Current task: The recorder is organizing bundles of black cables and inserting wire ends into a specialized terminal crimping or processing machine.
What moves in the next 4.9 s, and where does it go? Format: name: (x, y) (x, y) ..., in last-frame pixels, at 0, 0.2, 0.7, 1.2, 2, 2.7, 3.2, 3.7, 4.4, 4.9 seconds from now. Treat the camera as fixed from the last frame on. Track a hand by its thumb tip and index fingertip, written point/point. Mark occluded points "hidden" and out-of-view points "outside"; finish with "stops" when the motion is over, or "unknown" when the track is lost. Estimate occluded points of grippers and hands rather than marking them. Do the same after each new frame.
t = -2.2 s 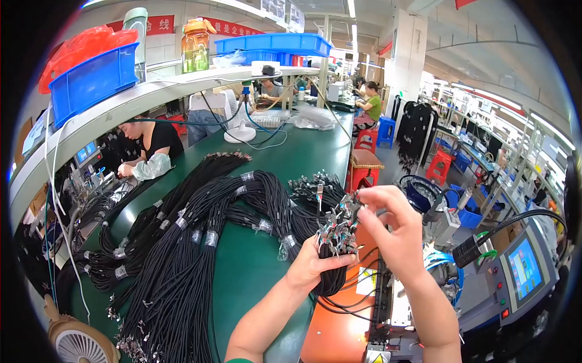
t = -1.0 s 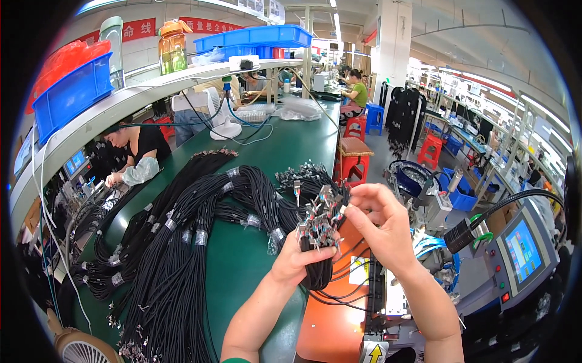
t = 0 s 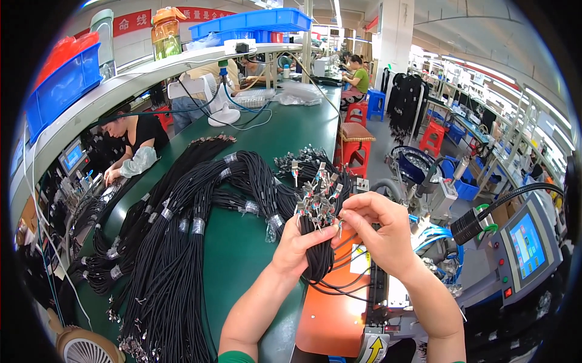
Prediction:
black cable bundle with metal USB plugs: (318, 232) (319, 233) (320, 233) (319, 234) (324, 246) (325, 246) (322, 242) (325, 240) (321, 242) (322, 245)
left hand: (336, 229)/(334, 214) (338, 229)/(335, 217) (334, 228)/(338, 211) (334, 229)/(338, 215) (334, 230)/(338, 211) (339, 236)/(344, 214) (327, 242)/(339, 211) (321, 236)/(338, 212) (327, 247)/(340, 210) (326, 268)/(339, 218)
right hand: (347, 214)/(348, 207) (344, 218)/(348, 208) (346, 215)/(345, 209) (342, 213)/(340, 202) (325, 219)/(323, 205) (333, 217)/(331, 209) (343, 224)/(344, 219) (344, 226)/(344, 218) (344, 231)/(341, 224) (348, 244)/(347, 235)

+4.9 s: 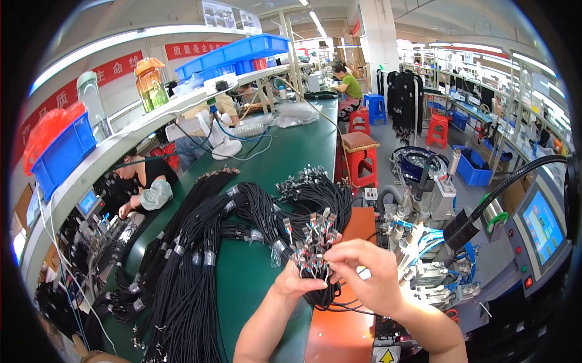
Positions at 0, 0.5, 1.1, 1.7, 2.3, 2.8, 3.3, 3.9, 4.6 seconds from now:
black cable bundle with metal USB plugs: (316, 266) (318, 271) (319, 268) (326, 275) (327, 263) (326, 267) (326, 266) (284, 223) (301, 233)
left hand: (321, 289)/(333, 237) (324, 297)/(338, 246) (321, 295)/(339, 247) (341, 294)/(346, 268) (337, 273)/(345, 256) (331, 278)/(345, 259) (330, 278)/(344, 260) (268, 180)/(262, 178) (308, 211)/(305, 185)
right hand: (337, 264)/(333, 256) (343, 269)/(340, 264) (340, 269)/(337, 264) (344, 274)/(342, 263) (357, 244)/(357, 238) (350, 248)/(349, 243) (348, 247)/(346, 243) outside/(341, 357) outside

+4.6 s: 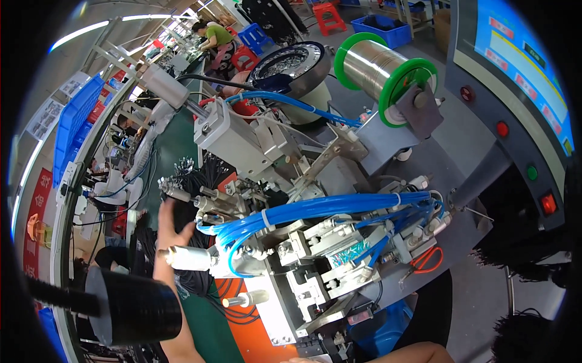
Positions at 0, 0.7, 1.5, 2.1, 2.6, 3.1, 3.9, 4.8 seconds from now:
black cable bundle with metal USB plugs: (198, 245) (196, 271) (196, 230) stops
black cable bundle with stripped colored wire ends: hidden hidden hidden hidden hidden hidden (119, 339) (208, 269)
left hand: (190, 221)/(172, 199) (194, 213)/(178, 191) (225, 314)/(214, 309) (218, 315)/(207, 311) unknown
right hand: outside outside (540, 294)/(547, 293) unknown

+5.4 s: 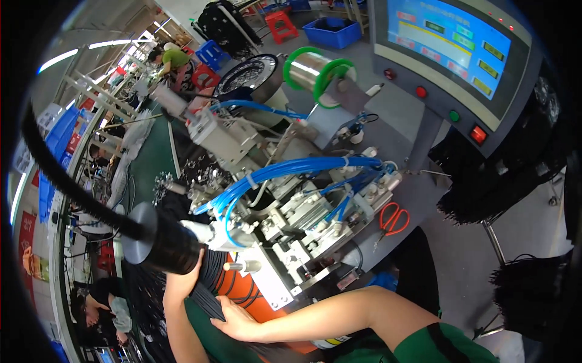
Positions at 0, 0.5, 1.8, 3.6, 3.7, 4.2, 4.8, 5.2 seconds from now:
black cable bundle with stripped colored wire ends: (202, 298) (176, 293) (187, 273) (210, 308) stops
left hand: (197, 255)/(196, 244) (159, 297)/(155, 298) (170, 244)/(172, 248) (304, 324)/(299, 311) (306, 322)/(300, 309) (318, 324)/(309, 311) (320, 323)/(312, 311) (316, 324)/(311, 313)
right hand: (211, 319)/(219, 297) (189, 316)/(194, 308) (219, 318)/(220, 312) (333, 307)/(318, 302) (331, 307)/(317, 297) (324, 303)/(315, 297) (319, 307)/(315, 300) (327, 303)/(316, 301)

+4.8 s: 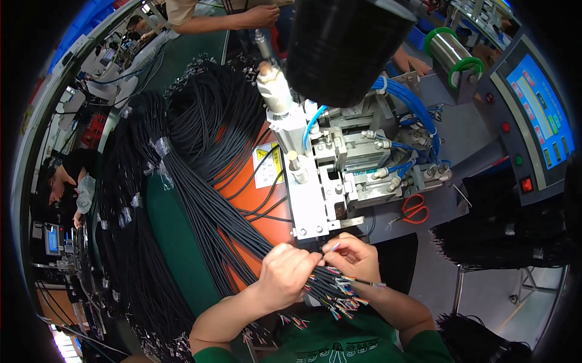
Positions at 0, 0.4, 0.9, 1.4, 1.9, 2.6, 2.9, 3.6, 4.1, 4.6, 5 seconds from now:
left hand: (318, 275)/(319, 258) (312, 274)/(317, 260) (317, 284)/(319, 269) (315, 276)/(328, 252) (316, 273)/(330, 247) (318, 272)/(323, 256) (316, 272)/(323, 254) (281, 272)/(289, 252) (308, 283)/(306, 261) (308, 287)/(311, 267) (311, 286)/(314, 268)
right hand: (324, 257)/(323, 248) (337, 256)/(326, 249) (332, 259)/(331, 256) (338, 252)/(343, 250) (337, 251)/(339, 247) (338, 249)/(338, 243) (340, 247)/(342, 243) (330, 253)/(333, 250) (332, 261)/(322, 252) (345, 256)/(332, 253) (338, 274)/(333, 266)

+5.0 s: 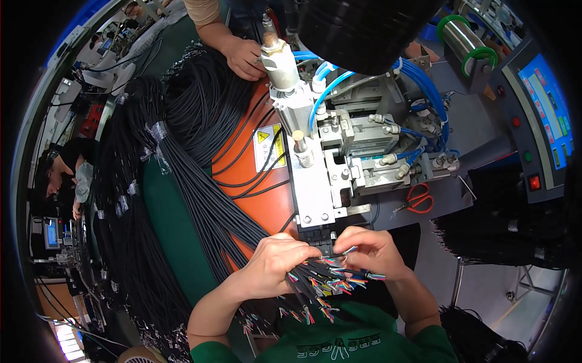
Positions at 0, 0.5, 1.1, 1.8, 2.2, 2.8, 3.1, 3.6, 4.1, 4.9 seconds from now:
left hand: (315, 276)/(318, 256) (321, 265)/(321, 251) (325, 277)/(320, 261) (326, 270)/(319, 263) (326, 271)/(319, 262) (328, 271)/(323, 257) (319, 266)/(329, 243) (321, 265)/(333, 240) (324, 262)/(331, 240) (319, 261)/(330, 238)
right hand: (343, 264)/(338, 255) (331, 263)/(326, 240) (344, 249)/(331, 247) (337, 251)/(337, 242) (338, 249)/(334, 241) (341, 246)/(340, 241) (345, 242)/(347, 240) (345, 240)/(345, 233) (346, 242)/(345, 235) (344, 236)/(346, 231)

